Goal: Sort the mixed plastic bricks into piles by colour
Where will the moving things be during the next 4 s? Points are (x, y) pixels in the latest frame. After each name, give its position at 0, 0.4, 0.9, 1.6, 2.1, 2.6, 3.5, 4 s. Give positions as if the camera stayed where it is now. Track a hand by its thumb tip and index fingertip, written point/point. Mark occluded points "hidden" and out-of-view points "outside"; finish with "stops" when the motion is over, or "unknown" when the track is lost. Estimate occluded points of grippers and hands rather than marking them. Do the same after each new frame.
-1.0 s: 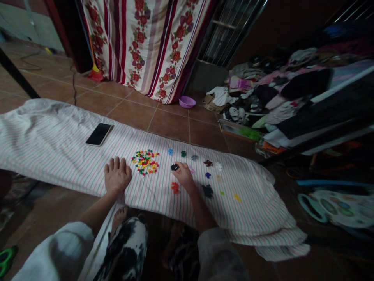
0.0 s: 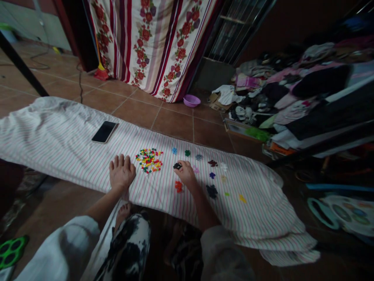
beige plastic brick: hidden hidden hidden hidden (155, 161) (166, 166) (224, 180) (224, 179)
right hand: (176, 169)/(176, 163) (172, 167)/(171, 163) (161, 168)/(158, 166) (154, 164)/(156, 164) (156, 164)/(156, 162) (168, 165)/(167, 166) (227, 185)/(225, 185) (224, 185)/(225, 178)

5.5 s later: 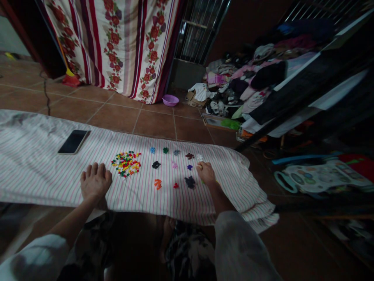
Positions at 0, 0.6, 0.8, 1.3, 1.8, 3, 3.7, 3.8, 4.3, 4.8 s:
right hand: (199, 167)/(198, 166) (199, 171)/(199, 165) (200, 170)/(199, 165) (201, 170)/(201, 165) (201, 169)/(203, 164) (131, 159)/(129, 161) (129, 158)/(126, 160) (129, 158)/(126, 160) (130, 159)/(128, 160) (128, 161)/(126, 161)

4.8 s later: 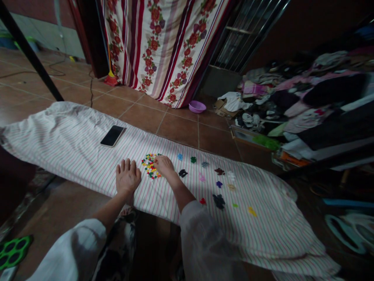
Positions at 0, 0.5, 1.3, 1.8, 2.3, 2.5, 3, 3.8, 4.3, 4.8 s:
dark green plastic brick: (155, 160) (169, 159) (195, 159) hidden hidden hidden hidden hidden hidden hidden
red plastic brick: hidden hidden hidden hidden hidden (167, 169) (184, 177) (202, 198) (200, 195) (201, 199)
right hand: (156, 163)/(154, 163) (170, 161)/(169, 160) (197, 161)/(194, 159) (192, 160)/(188, 159) (168, 171)/(166, 169) (168, 171)/(166, 170) (185, 181)/(182, 178) (207, 205)/(200, 198) (199, 199)/(198, 194) (201, 202)/(199, 194)

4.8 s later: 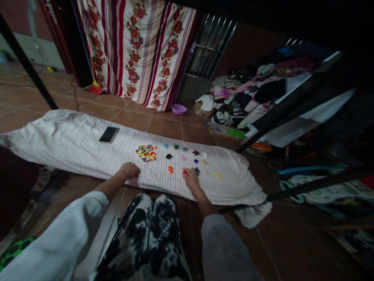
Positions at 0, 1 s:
right hand: (185, 174)/(183, 170) (157, 160)/(154, 159)

